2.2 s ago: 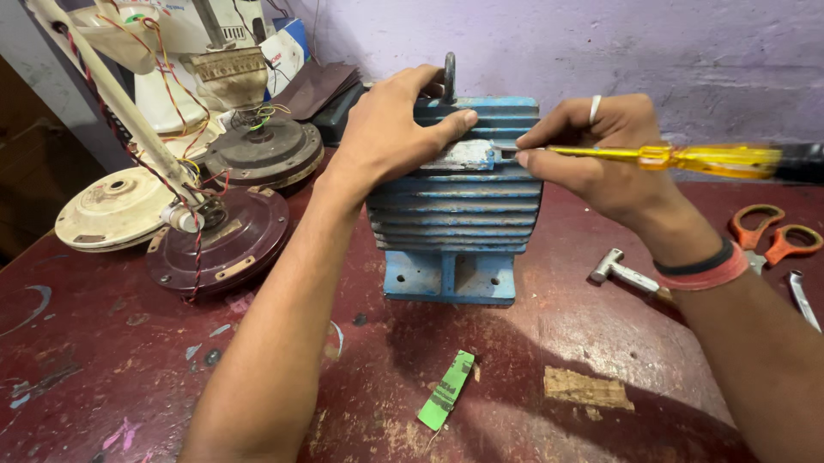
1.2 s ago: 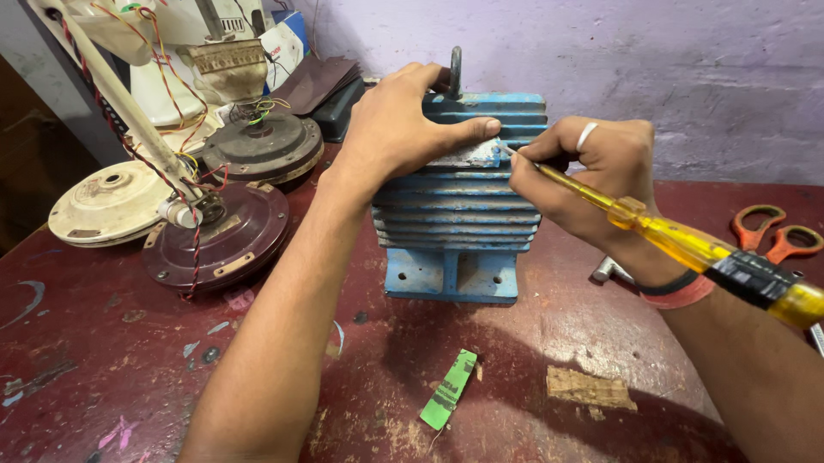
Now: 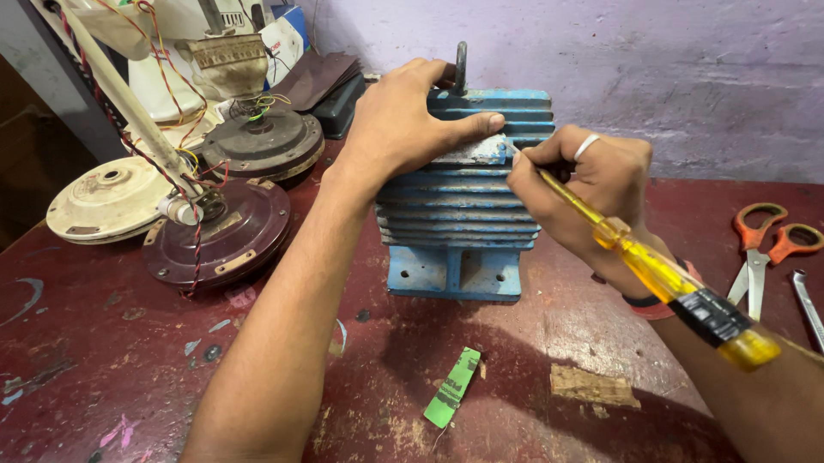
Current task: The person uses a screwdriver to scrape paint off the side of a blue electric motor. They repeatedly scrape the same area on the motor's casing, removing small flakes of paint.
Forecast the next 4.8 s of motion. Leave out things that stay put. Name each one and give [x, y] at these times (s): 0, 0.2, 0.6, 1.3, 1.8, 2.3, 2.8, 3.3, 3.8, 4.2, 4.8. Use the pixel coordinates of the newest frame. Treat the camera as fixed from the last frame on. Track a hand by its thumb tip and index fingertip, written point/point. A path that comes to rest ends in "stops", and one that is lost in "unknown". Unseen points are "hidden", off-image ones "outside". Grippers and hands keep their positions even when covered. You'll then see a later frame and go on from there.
yellow screwdriver with black tape: [613, 234] [602, 235] [605, 226] [613, 224] [629, 215] [618, 209] [621, 202] [713, 168] [674, 147] [611, 177] [578, 144]
left hand: [499, 125]/[448, 90] [499, 125]/[448, 91] [499, 124]/[448, 88] [498, 127]/[447, 91] [498, 126]/[447, 90] [498, 124]/[449, 85] [497, 124]/[450, 85] [508, 177]/[442, 91] [452, 172]/[453, 82] [425, 89]/[451, 75] [412, 81]/[439, 70]
right hand: [521, 152]/[533, 163] [516, 150]/[530, 159] [518, 146]/[528, 153] [519, 145]/[531, 154] [524, 142]/[532, 154] [519, 146]/[529, 152] [523, 146]/[529, 148] [580, 99]/[597, 105] [544, 159]/[527, 153] [507, 171]/[511, 160] [468, 150]/[467, 143]

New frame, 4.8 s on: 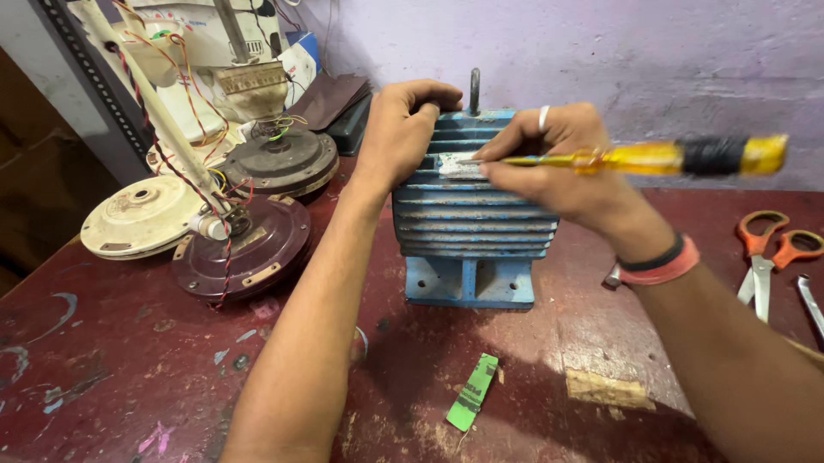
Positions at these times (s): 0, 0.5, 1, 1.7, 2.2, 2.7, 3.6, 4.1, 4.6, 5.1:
yellow screwdriver with black tape: [590, 161] [560, 222] [535, 241] [579, 204] [567, 213] [568, 215] [565, 220] [557, 224] [558, 222] [525, 247]
right hand: [486, 167]/[485, 161] [475, 182]/[489, 186] [467, 185]/[476, 186] [478, 187]/[485, 186] [470, 187]/[477, 185] [469, 186]/[480, 186] [471, 194]/[479, 191] [466, 192]/[475, 193] [467, 192]/[476, 191] [454, 204]/[458, 201]

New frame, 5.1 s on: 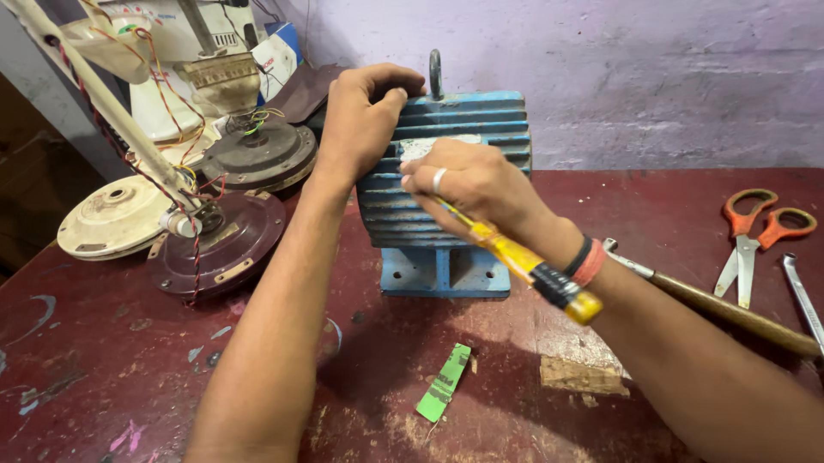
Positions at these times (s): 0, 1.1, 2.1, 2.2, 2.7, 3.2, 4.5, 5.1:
yellow screwdriver with black tape: [485, 233] [620, 155] [643, 163] [641, 160] [627, 228] [623, 218] [613, 216] [645, 180]
left hand: [401, 91]/[419, 81] [401, 90]/[419, 78] [449, 156]/[425, 70] [449, 159]/[427, 75] [460, 161]/[426, 81] [464, 161]/[425, 87] [456, 160]/[427, 88] [451, 138]/[431, 84]
right hand: [411, 191]/[413, 188] [487, 156]/[499, 150] [504, 162]/[521, 162] [507, 163]/[519, 161] [520, 173]/[531, 169] [502, 173]/[512, 171] [496, 172]/[513, 176] [506, 159]/[511, 153]

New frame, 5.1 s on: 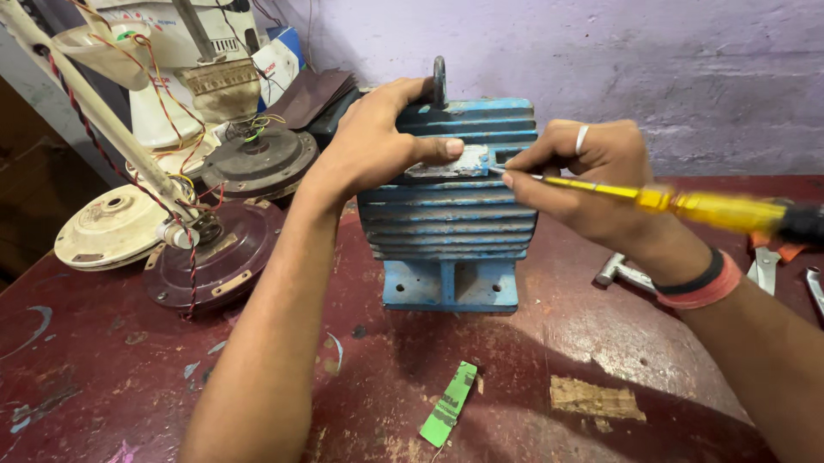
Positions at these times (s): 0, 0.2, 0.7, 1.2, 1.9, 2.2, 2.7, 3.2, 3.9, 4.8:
yellow screwdriver with black tape: [657, 198] [663, 162] [593, 13] [571, 26] [581, 29] [556, 34] [585, 30] [574, 65] [647, 260] [622, 259]
left hand: [454, 152]/[434, 96] [458, 146]/[437, 92] [459, 138]/[435, 96] [461, 138]/[437, 90] [461, 141]/[436, 91] [461, 142]/[434, 92] [461, 141]/[432, 93] [468, 153]/[430, 94] [467, 150]/[429, 88] [453, 181]/[429, 91]
right hand: [511, 174]/[517, 168] [510, 175]/[511, 166] [495, 135]/[494, 134] [486, 136]/[494, 141] [487, 140]/[491, 143] [487, 145]/[493, 153] [493, 139]/[497, 142] [484, 152]/[489, 156] [526, 183]/[533, 180] [500, 199]/[500, 185]

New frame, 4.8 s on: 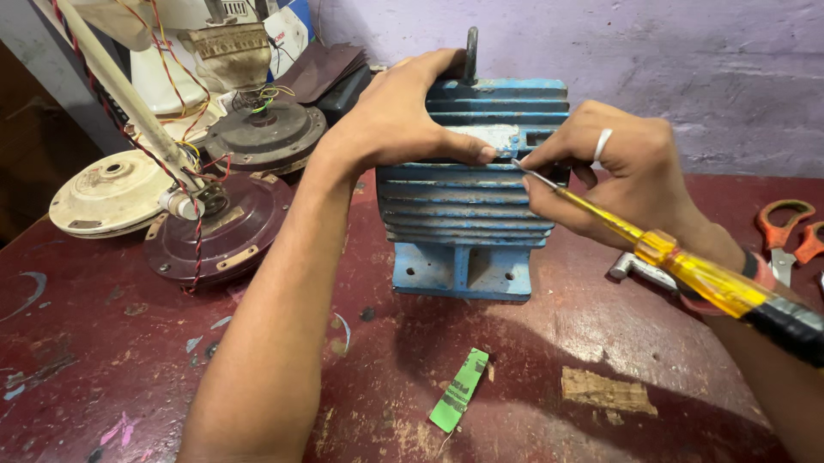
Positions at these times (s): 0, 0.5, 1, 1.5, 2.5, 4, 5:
yellow screwdriver with black tape: [658, 248] [656, 253] [675, 231] [689, 198] [693, 175] [670, 209] [704, 162]
right hand: [530, 180]/[532, 165] [531, 175]/[546, 172] [534, 173]/[546, 171] [533, 165]/[552, 162] [531, 158]/[549, 151] [524, 160]/[540, 159] [537, 145]/[554, 143]

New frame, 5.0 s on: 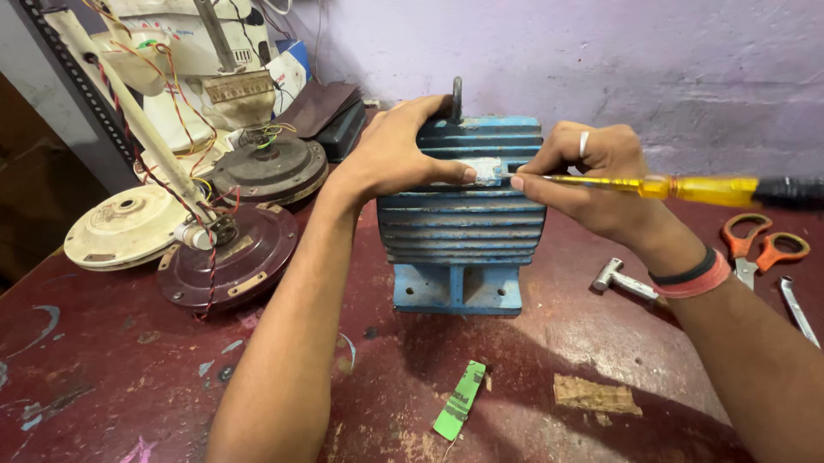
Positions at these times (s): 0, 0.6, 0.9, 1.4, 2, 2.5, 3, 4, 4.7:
yellow screwdriver with black tape: [655, 188] [608, 251] [715, 186] [697, 209] [698, 263] [813, 259] [648, 270] [515, 49] [534, 83]
left hand: [470, 180]/[445, 103] [472, 176]/[444, 102] [482, 150]/[453, 103] [429, 70]/[435, 74] [373, 182]/[407, 148] [355, 230]/[351, 157] [420, 238]/[409, 216] [420, 242]/[406, 223] [417, 238]/[405, 222]
right hand: [517, 175]/[531, 173] [504, 193]/[523, 201] [554, 163]/[563, 170] [548, 181]/[553, 179] [568, 218]/[552, 212] [574, 218]/[566, 203] [501, 210]/[496, 183] [432, 84]/[445, 91] [451, 103]/[457, 107]

